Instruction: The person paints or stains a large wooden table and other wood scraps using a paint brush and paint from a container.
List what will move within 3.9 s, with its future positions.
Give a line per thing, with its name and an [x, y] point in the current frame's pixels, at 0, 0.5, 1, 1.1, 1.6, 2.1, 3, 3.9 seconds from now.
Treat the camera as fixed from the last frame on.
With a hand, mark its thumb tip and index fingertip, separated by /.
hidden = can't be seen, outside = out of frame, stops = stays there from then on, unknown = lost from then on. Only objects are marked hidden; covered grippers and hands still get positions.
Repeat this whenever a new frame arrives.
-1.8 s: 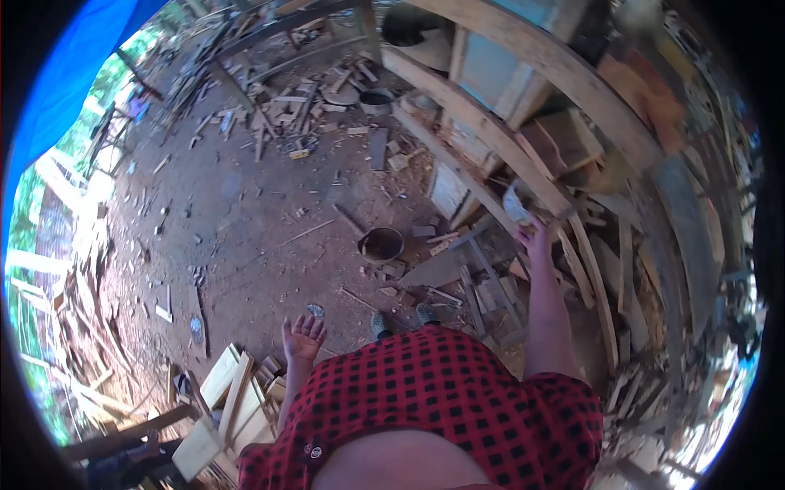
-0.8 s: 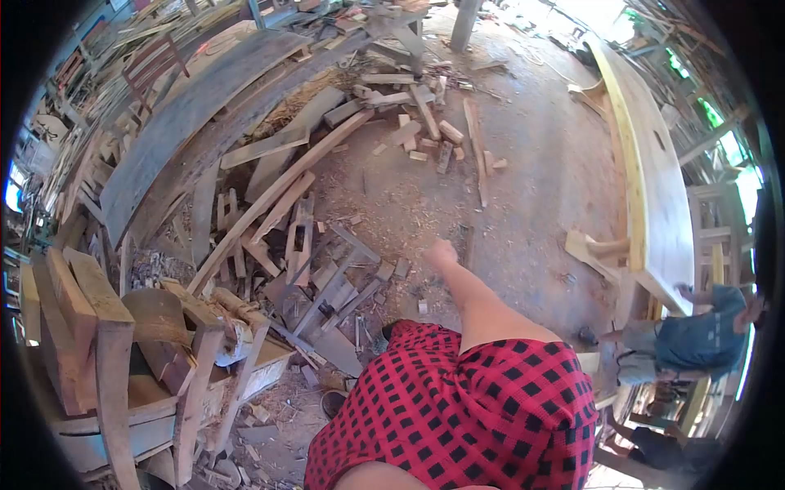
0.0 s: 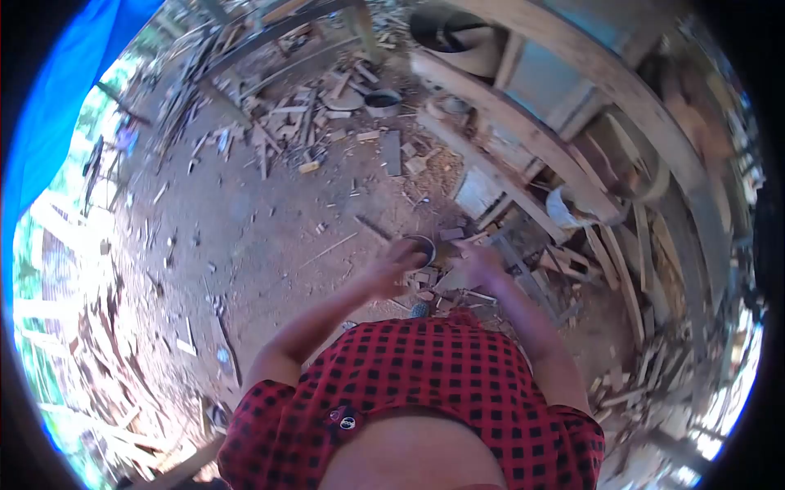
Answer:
left hand: [408, 287]/[421, 254] [298, 336]/[289, 328] [246, 217]/[241, 213] [243, 198]/[242, 197] [248, 259]/[246, 262] [194, 213]/[194, 210] [160, 208]/[161, 212] [134, 144]/[136, 147]
right hand: [452, 262]/[457, 245] [483, 304]/[489, 300] [435, 221]/[439, 220] [436, 217]/[442, 217] [331, 114]/[337, 116] [298, 149]/[304, 147] [183, 120]/[187, 119] [171, 122]/[175, 122]

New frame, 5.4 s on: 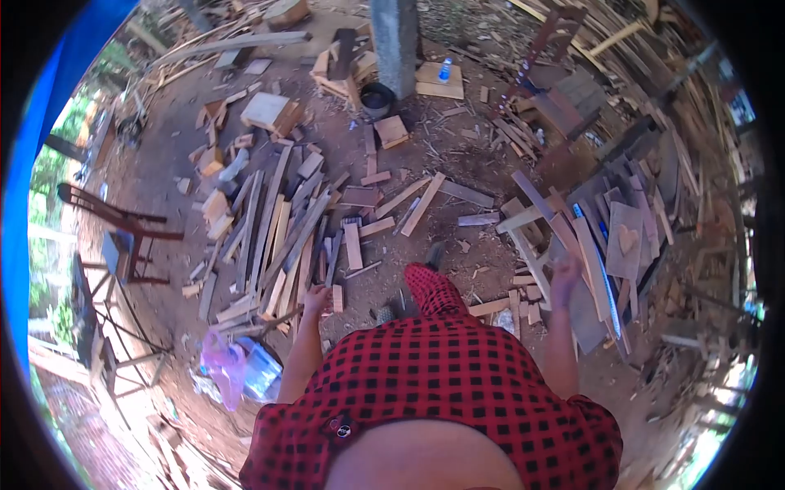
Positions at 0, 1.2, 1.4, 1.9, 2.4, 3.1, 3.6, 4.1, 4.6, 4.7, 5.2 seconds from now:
left hand: [329, 287]/[327, 287] [419, 134]/[416, 136] [431, 98]/[429, 100] [477, 89]/[476, 89] [533, 89]/[529, 89] [580, 106]/[587, 104] [568, 111]/[571, 106] [568, 118]/[569, 115] [623, 129]/[626, 138] [633, 133]/[636, 144] [660, 146]/[663, 157]
right hand: [555, 262]/[566, 252] [594, 222]/[607, 230] [586, 206]/[599, 218] [580, 182]/[590, 194] [621, 171]/[631, 178] [619, 176]/[629, 190] [617, 176]/[628, 191] [616, 177]/[626, 192] [642, 162]/[643, 168] [657, 137]/[658, 140] [681, 91]/[680, 95]

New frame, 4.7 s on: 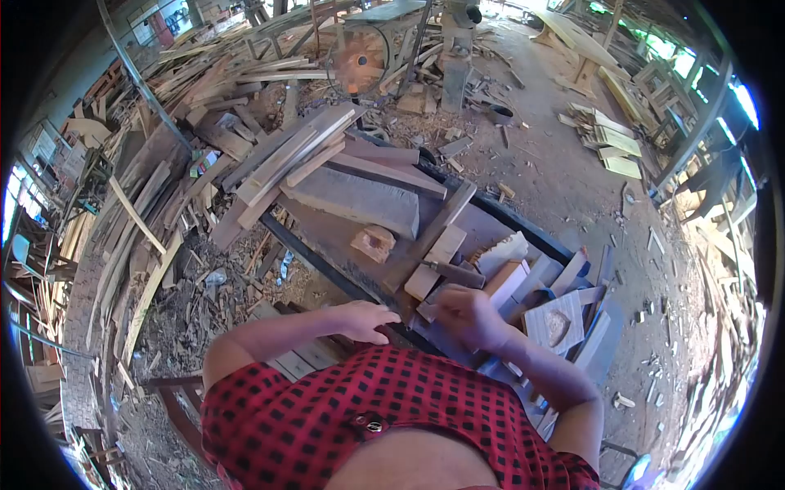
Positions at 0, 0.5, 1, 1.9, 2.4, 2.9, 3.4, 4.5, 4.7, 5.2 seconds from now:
left hand: [386, 337]/[395, 317] [362, 242]/[381, 230] [387, 255]/[408, 249] [422, 299]/[442, 299] [507, 336]/[531, 339] [568, 465]/[594, 466] [453, 469]/[477, 479] [529, 407]/[540, 414] [546, 414]/[552, 417] [525, 266]/[532, 263]
right hand: [435, 320]/[436, 315] [232, 210]/[235, 195] [203, 244]/[199, 241] [191, 283]/[179, 267] [209, 279]/[196, 261] [187, 301]/[175, 284] [206, 312]/[192, 296] [178, 283]/[172, 272] [200, 288]/[194, 277] [305, 281]/[298, 270]

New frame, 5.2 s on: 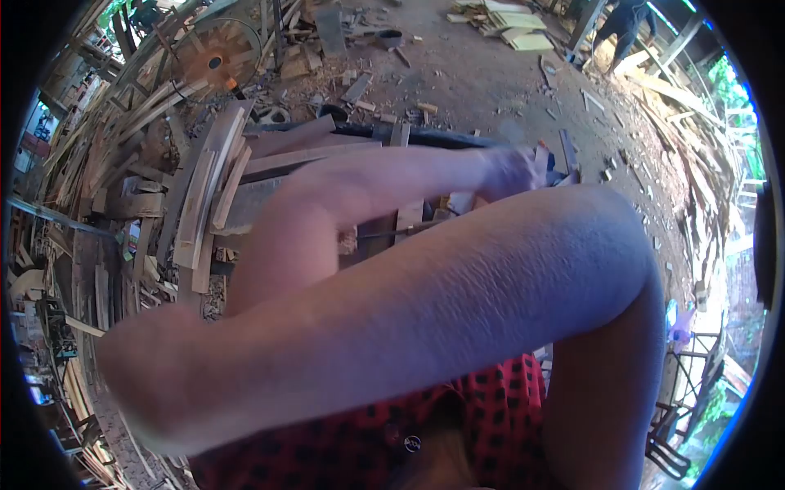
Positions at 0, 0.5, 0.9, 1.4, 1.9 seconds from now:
left hand: [529, 195]/[535, 189] [358, 187]/[367, 167] [300, 188]/[289, 161] [306, 186]/[298, 169] [304, 188]/[298, 172]
right hand: [330, 410]/[309, 397] [407, 149]/[413, 144] [439, 285]/[447, 264] [419, 287]/[450, 265] [416, 289]/[446, 268]

